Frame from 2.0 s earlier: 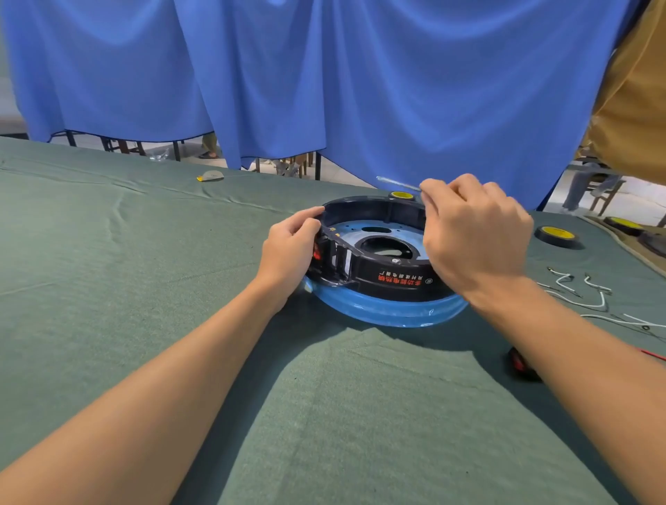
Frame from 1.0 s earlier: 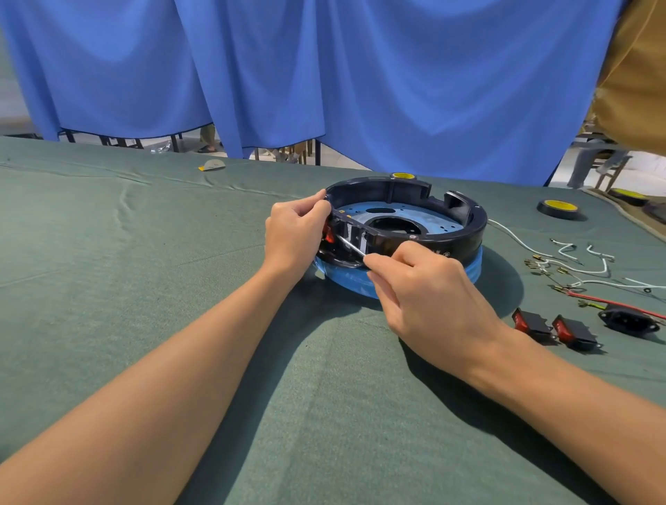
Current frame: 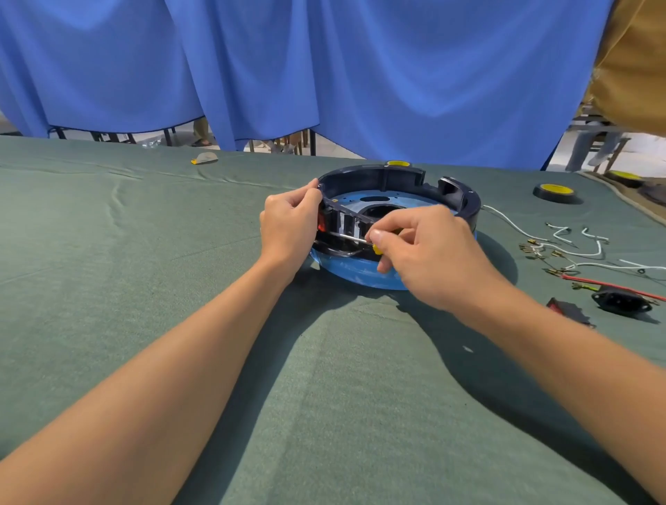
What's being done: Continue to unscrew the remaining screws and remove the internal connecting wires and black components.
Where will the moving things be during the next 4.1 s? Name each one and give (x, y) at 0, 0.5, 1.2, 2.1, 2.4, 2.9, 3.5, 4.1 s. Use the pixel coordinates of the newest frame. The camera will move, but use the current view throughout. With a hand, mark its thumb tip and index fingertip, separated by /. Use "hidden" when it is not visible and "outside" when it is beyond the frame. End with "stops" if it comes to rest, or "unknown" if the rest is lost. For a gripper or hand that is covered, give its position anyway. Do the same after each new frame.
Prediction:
round blue and black cooker base: (395, 225) (399, 225) (403, 226) (398, 226) (397, 226) (399, 225) (405, 215) (405, 215)
yellow-handled screwdriver: (373, 246) (373, 255) (382, 257) (394, 232) (385, 235) (419, 230) (451, 201) (558, 224)
red and black rocker switch: (323, 223) (323, 223) (323, 223) (323, 223) (323, 223) (329, 213) (337, 203) (491, 245)
left hand: (313, 187)/(324, 184) (317, 194)/(326, 180) (325, 194)/(333, 181) (328, 192)/(331, 182) (326, 196)/(328, 183) (325, 207)/(319, 216) (347, 203)/(330, 212) (497, 265)/(470, 258)
right hand: (374, 229)/(368, 245) (353, 242)/(370, 243) (363, 238)/(374, 251) (384, 224)/(391, 232) (374, 228)/(375, 238) (409, 221)/(410, 221) (448, 200)/(442, 196) (520, 236)/(537, 231)

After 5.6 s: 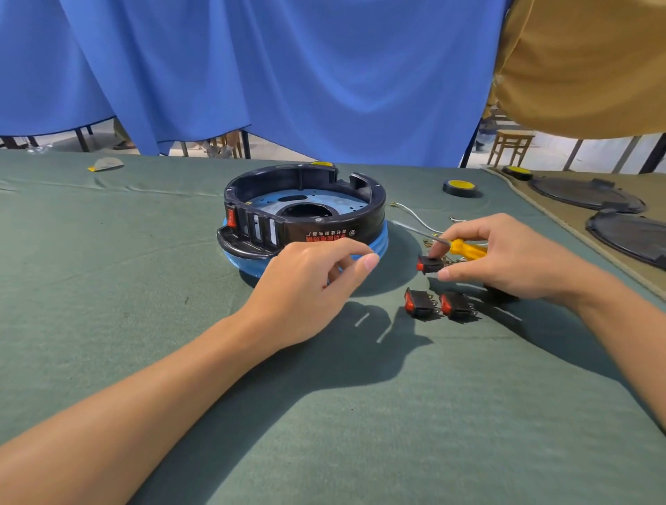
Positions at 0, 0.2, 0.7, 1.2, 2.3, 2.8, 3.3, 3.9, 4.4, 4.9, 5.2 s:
round blue and black cooker base: (304, 221) (304, 221) (304, 221) (297, 228) (299, 236) (300, 235) (302, 236) (298, 234) (284, 218) stops
yellow-handled screwdriver: (450, 245) (446, 256) (450, 256) (431, 211) (279, 197) (276, 197) (277, 202) (287, 175) (318, 175) (285, 210) (285, 235)
red and black rocker switch: (431, 264) (433, 276) (443, 278) stops
left hand: (370, 251)/(372, 256) (372, 256)/(374, 264) (348, 237)/(349, 237) (314, 212)/(304, 234) (219, 195)/(236, 203) (216, 192)/(236, 203) (215, 197)/(236, 208) (211, 197)/(226, 181) (216, 199)/(235, 195) (225, 198)/(240, 195) (226, 199)/(243, 195)
right hand: (433, 274)/(431, 261) (434, 283)/(428, 271) (434, 286)/(438, 274) (412, 213)/(415, 232) (276, 183)/(270, 200) (288, 188)/(281, 205) (282, 193)/(278, 209) (290, 169)/(292, 178) (330, 182)/(326, 190) (285, 214)/(284, 198) (286, 235)/(295, 238)

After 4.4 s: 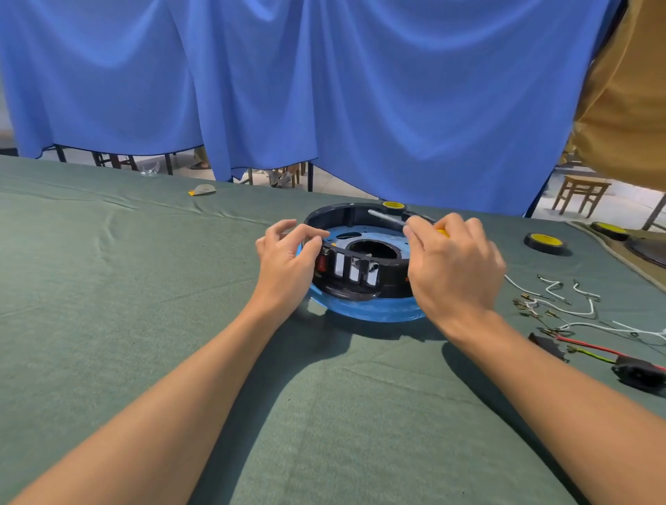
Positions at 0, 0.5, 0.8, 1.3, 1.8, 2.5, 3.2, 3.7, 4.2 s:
yellow-handled screwdriver: (414, 225) (386, 260) (381, 282) (374, 281) (371, 279) (388, 272) (388, 290) (390, 290) (406, 271)
left hand: (313, 238)/(332, 237) (321, 238)/(338, 237) (322, 239)/(340, 238) (329, 244)/(341, 239) (329, 240)/(342, 237) (330, 242)/(343, 245) (320, 241)/(339, 237) stops
right hand: (426, 234)/(420, 241) (389, 264)/(384, 247) (385, 284)/(388, 285) (376, 282)/(382, 289) (381, 283)/(399, 299) (414, 232)/(423, 237) (374, 268)/(402, 299) (382, 272)/(408, 309) (398, 252)/(421, 293)

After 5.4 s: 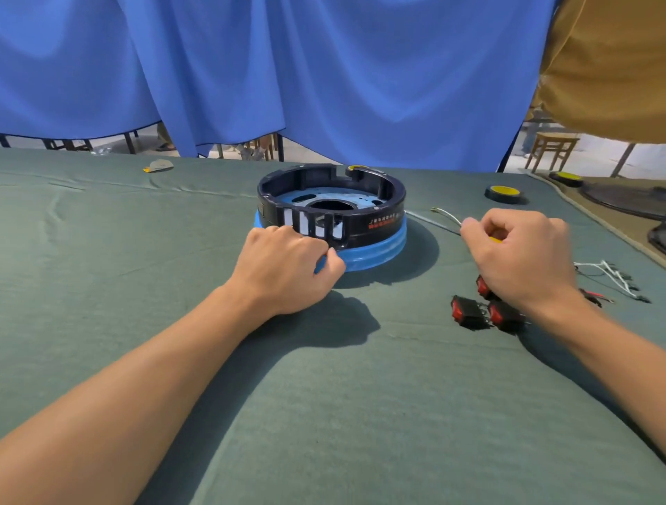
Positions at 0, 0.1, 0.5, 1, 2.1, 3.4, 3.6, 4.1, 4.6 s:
round blue and black cooker base: (331, 218) (331, 218) (331, 218) (331, 218) (331, 218) (329, 213) (324, 211) (324, 202) (329, 195)
yellow-handled screwdriver: (475, 236) (481, 234) (483, 202) (477, 207) (528, 224) (487, 222) (460, 231) (422, 166) (416, 179)
red and black rocker switch: hidden hidden hidden (422, 260) (447, 275) (452, 280) stops
left hand: (328, 249)/(297, 272) (326, 253)/(293, 273) (365, 230)/(338, 260) (400, 196)/(413, 206) (450, 254)/(451, 257) (396, 211)/(378, 201) (373, 209)/(354, 213) (366, 211)/(342, 208) (389, 192)/(364, 196)
right hand: (472, 214)/(480, 251) (480, 212)/(486, 248) (464, 195)/(483, 242) (445, 240)/(444, 239) (505, 249)/(530, 262) (468, 240)/(507, 249) (454, 245)/(488, 258) (402, 187)/(425, 203) (400, 193)/(414, 209)

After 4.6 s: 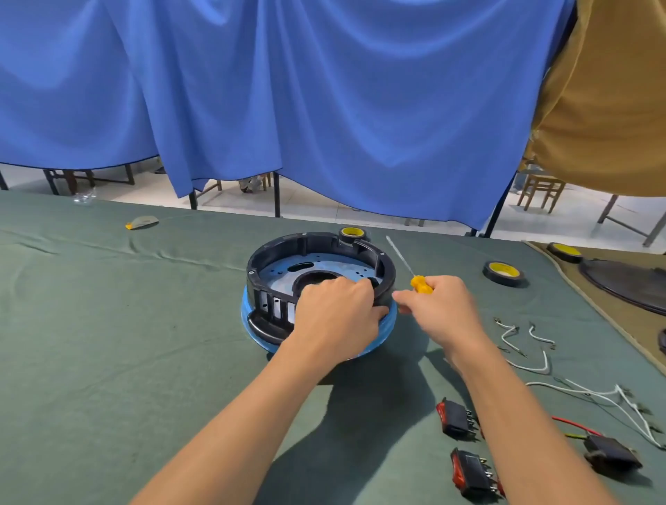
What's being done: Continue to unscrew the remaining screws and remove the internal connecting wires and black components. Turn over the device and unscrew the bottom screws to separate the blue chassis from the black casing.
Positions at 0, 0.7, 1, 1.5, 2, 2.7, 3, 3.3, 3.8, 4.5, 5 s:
round blue and black cooker base: (318, 294) (368, 249) (359, 256) (359, 271) (369, 278) (365, 283) (364, 299) (360, 305) (357, 306) (356, 309) (351, 322)
yellow-handled screwdriver: (414, 278) (453, 266) (463, 282) (450, 291) (458, 284) (451, 280) (453, 270) (439, 260) (450, 279) (441, 290) (428, 275)
left hand: (385, 294)/(357, 298) (368, 213)/(362, 234) (309, 199)/(327, 218) (285, 243)/(307, 246) (305, 243)/(327, 253) (305, 299)/(321, 269) (296, 279)/(310, 267) (276, 288)/(285, 292) (272, 280)/(268, 282) (370, 322)/(371, 292) (393, 334)/(386, 294)
right hand: (397, 292)/(412, 311) (428, 259)/(422, 282) (444, 290)/(446, 300) (424, 307)/(436, 314) (455, 307)/(454, 309) (462, 309)/(462, 309) (460, 298)/(457, 305) (457, 283)/(456, 280) (447, 292)/(468, 297) (454, 312)/(467, 306) (442, 297)/(453, 294)

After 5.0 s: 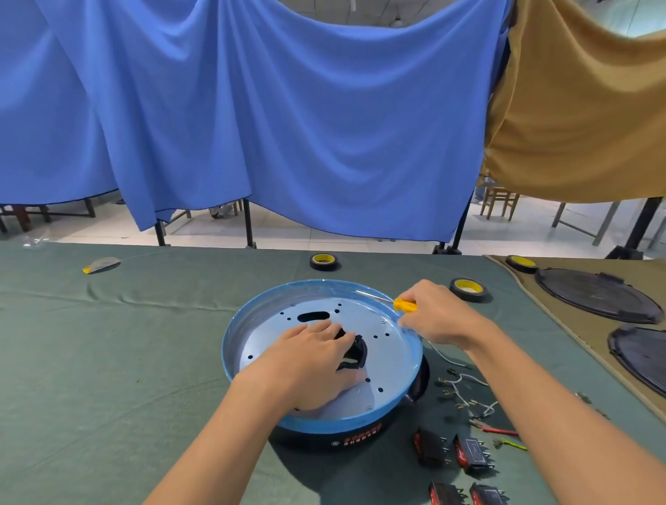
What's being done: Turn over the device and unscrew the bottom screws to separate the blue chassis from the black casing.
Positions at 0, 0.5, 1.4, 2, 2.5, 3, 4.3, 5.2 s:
yellow-handled screwdriver: (395, 303) (388, 303) (403, 272) (400, 280) (392, 284) (380, 281) stops
left hand: (366, 367)/(357, 324) (369, 360)/(356, 336) (382, 342)/(385, 316) (383, 338)/(385, 313) (383, 337)/(385, 313) (379, 343)/(381, 319) stops
right hand: (411, 323)/(420, 321) (401, 322)/(407, 323) (396, 253)/(412, 234) (392, 266)/(395, 240) (377, 255)/(398, 262) (367, 279)/(380, 275) (372, 282)/(382, 279) (371, 273)/(377, 267)

